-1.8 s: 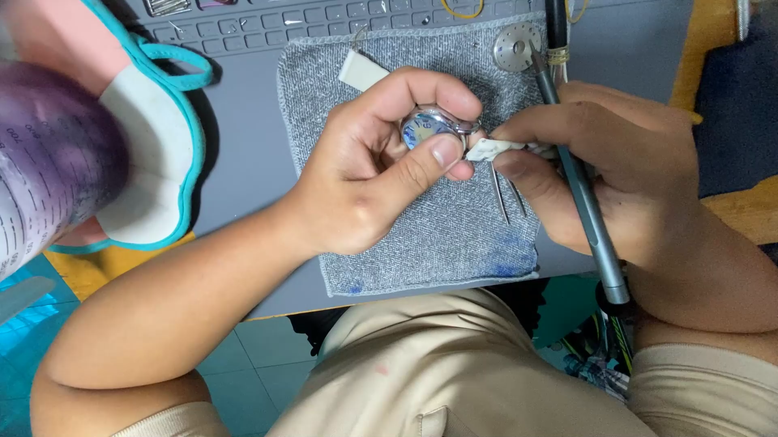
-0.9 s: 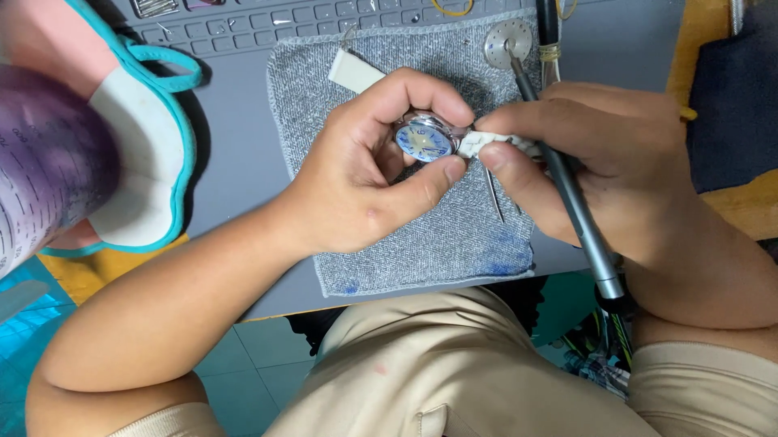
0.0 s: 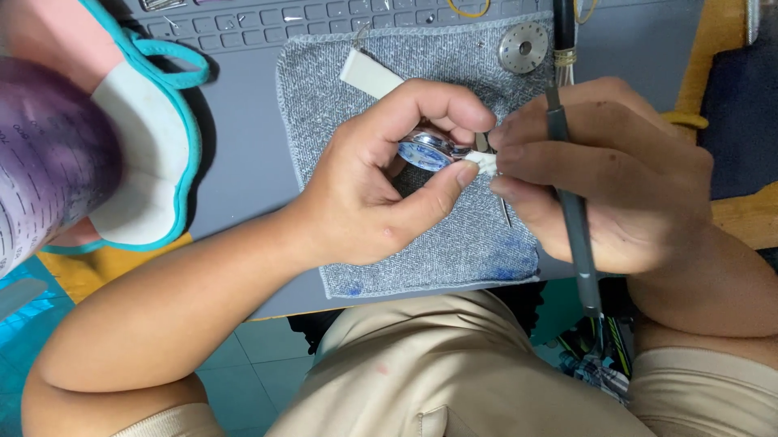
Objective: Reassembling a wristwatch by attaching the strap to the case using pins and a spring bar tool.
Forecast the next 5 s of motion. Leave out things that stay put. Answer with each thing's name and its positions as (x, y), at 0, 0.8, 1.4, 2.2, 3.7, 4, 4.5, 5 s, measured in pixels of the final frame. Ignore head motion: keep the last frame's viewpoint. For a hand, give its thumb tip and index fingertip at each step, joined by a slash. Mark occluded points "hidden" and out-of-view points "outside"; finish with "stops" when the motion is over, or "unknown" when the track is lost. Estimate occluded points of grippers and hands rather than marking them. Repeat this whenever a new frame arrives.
silver watch case with blue dial: (427, 149) (425, 147) (430, 157) (428, 162) (432, 164) (434, 167) (429, 169) (427, 160)
white strap half with buckle: (484, 161) (492, 161) (492, 178) (492, 192) (495, 196) (497, 200) (503, 202) (507, 184)
dark gray spring bar tool: (573, 204) (634, 235) (640, 238) (640, 247) (647, 254) (648, 255) (642, 221) (574, 208)
left hand: (466, 164)/(480, 121) (468, 162)/(473, 91) (469, 179)/(478, 103) (471, 183)/(476, 124) (478, 188)/(478, 142) (476, 193)/(482, 145) (473, 190)/(468, 160) (469, 180)/(464, 141)
right hand: (497, 173)/(503, 161) (551, 192)/(534, 155) (538, 213)/(524, 186) (523, 212)/(516, 195) (518, 203)/(515, 200) (514, 207)/(514, 205) (542, 203)/(530, 199) (484, 208)/(508, 158)

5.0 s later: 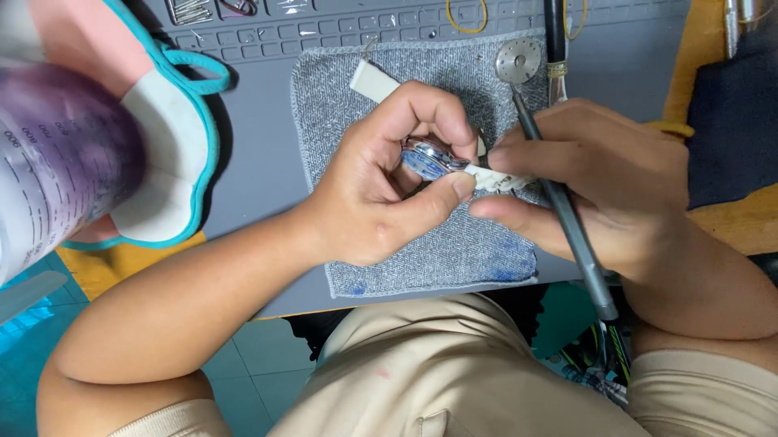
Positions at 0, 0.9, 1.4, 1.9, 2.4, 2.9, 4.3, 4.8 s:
silver watch case with blue dial: (429, 158) (435, 153) (430, 153) (437, 168) (438, 172) (442, 168) (439, 175) (441, 187)
white strap half with buckle: (501, 181) (503, 165) (511, 180) (486, 189) (504, 195) (505, 208) (495, 221) (492, 233)
dark gray spring bar tool: (563, 204) (566, 199) (627, 214) (587, 252) (610, 254) (631, 251) (628, 264) (626, 281)
left hand: (466, 177)/(462, 141) (476, 171)/(474, 137) (469, 171)/(468, 139) (482, 186)/(471, 158) (481, 191)/(459, 152) (478, 206)/(469, 146) (470, 218)/(460, 163) (471, 229)/(464, 177)
right hand: (481, 205)/(502, 159) (491, 179)/(496, 152) (575, 186)/(571, 98) (502, 196)/(505, 195) (522, 203)/(534, 184) (541, 233)/(537, 202) (527, 239)/(528, 225) (509, 246)/(511, 232)

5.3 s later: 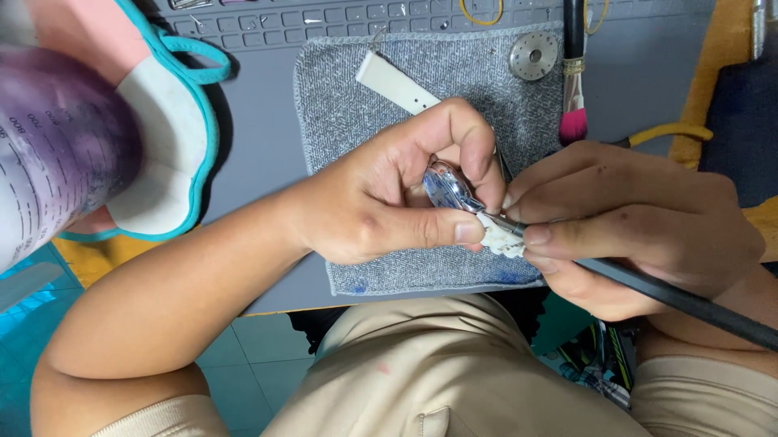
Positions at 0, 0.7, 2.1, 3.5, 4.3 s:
silver watch case with blue dial: (447, 187) (446, 186) (442, 189) (439, 167) (452, 154)
white strap half with buckle: (502, 238) (501, 237) (497, 244) (540, 218) (533, 165)
dark gray spring bar tool: (644, 285) (639, 291) (634, 290) (708, 231) (615, 200)
left hand: (481, 233)/(479, 184) (476, 233)/(467, 183) (471, 233)/(468, 194) (482, 199)/(454, 164) (481, 179)/(489, 152)
right hand: (527, 252)/(527, 238) (521, 262)/(521, 236) (532, 270)/(518, 245) (729, 264)/(606, 180) (498, 168)/(511, 149)

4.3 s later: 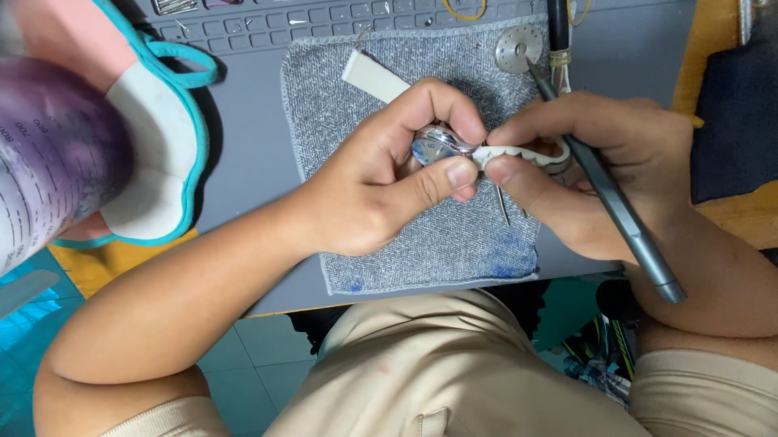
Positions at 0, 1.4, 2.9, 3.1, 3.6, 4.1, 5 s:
silver watch case with blue dial: (439, 144) (442, 142) (440, 144) (459, 145) (447, 141) (450, 161) hidden
white strap half with buckle: (523, 154) (526, 147) (532, 163) (533, 170) (541, 137) (533, 141) (512, 171)
dark gray spring bar tool: (605, 186) (627, 180) (612, 194) (606, 191) (616, 165) (616, 173) (592, 187)
left hand: (468, 168)/(476, 141) (464, 156)/(484, 129) (462, 161)/(480, 132) (469, 164)/(486, 126) (474, 169)/(461, 83) (471, 171)/(474, 123) (483, 191)/(492, 153)
right hand: (488, 159)/(500, 138) (497, 156)/(510, 131) (505, 175)/(519, 146) (503, 172)/(521, 158) (517, 152)/(532, 149) (509, 162)/(529, 147) (517, 187)/(534, 149)

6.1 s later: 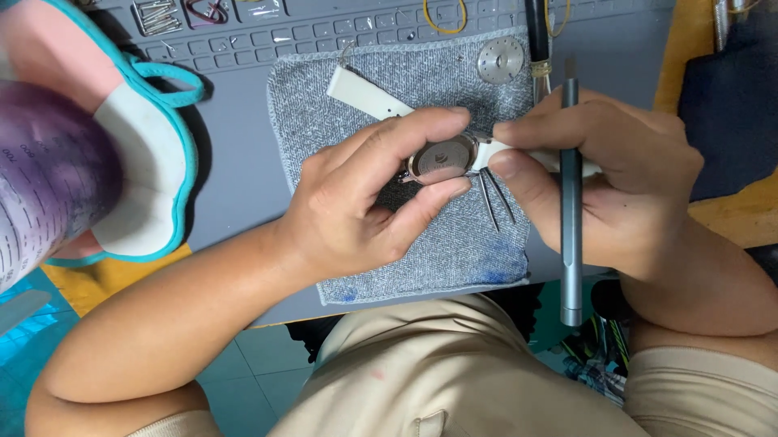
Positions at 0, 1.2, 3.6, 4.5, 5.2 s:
silver watch case with blue dial: (441, 160) (432, 258) (435, 210) stops
white strap half with buckle: (508, 153) hidden (391, 268) stops
white strap half with holes: (372, 97) (386, 111) (420, 73) (403, 135) (403, 159)
dark gray spring bar tool: (570, 197) (479, 177) (483, 337) stops
dark navy cloth: (731, 121) (731, 121) (731, 121) outside (466, 140)
left hand: (460, 182)/(451, 122) (449, 286)/(453, 266) (408, 126)/(436, 81) (392, 175)/(419, 142) (406, 171)/(408, 144)
right hand: (500, 160)/(508, 132) (505, 145)/(451, 152) unknown

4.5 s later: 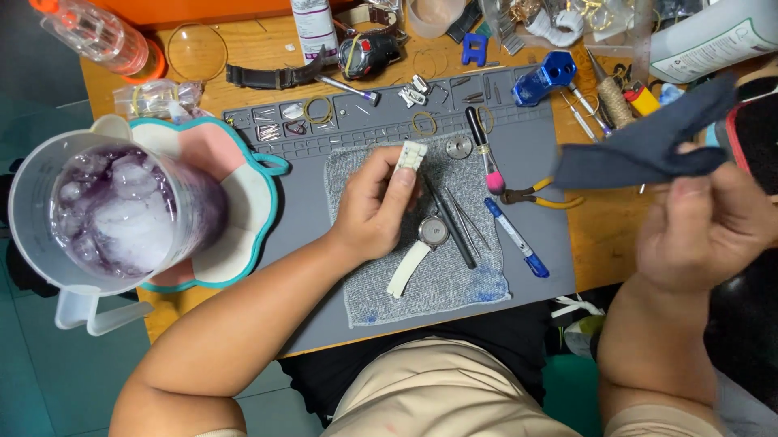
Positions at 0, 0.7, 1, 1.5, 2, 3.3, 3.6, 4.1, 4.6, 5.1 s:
white strap half with holes: (410, 160) (411, 168) (416, 177) (435, 168) (430, 197) (391, 132) (415, 159) (377, 143) (338, 142) (426, 202)
dark navy cloth: (644, 148) (442, 172) (460, 137) (440, 168) (457, 187) (496, 135) (495, 142) (451, 187) (479, 115) (456, 194)
left hand: (406, 173)/(418, 164) (413, 172)/(413, 158) (418, 182)/(417, 173) (428, 182)/(433, 175) (433, 198)/(441, 203) (393, 165)/(404, 162) (435, 191)/(413, 196) (388, 168)/(370, 190) (350, 174)/(355, 142) (421, 213)/(416, 205)
right hand: (682, 175)/(668, 169) (457, 154)/(428, 143) (494, 138)/(459, 123) (437, 172)/(420, 173) (464, 165)/(455, 182) (490, 140)/(466, 142) (493, 171)/(479, 102) (561, 139)/(460, 175) (530, 124)/(522, 86) (471, 222)/(456, 164)

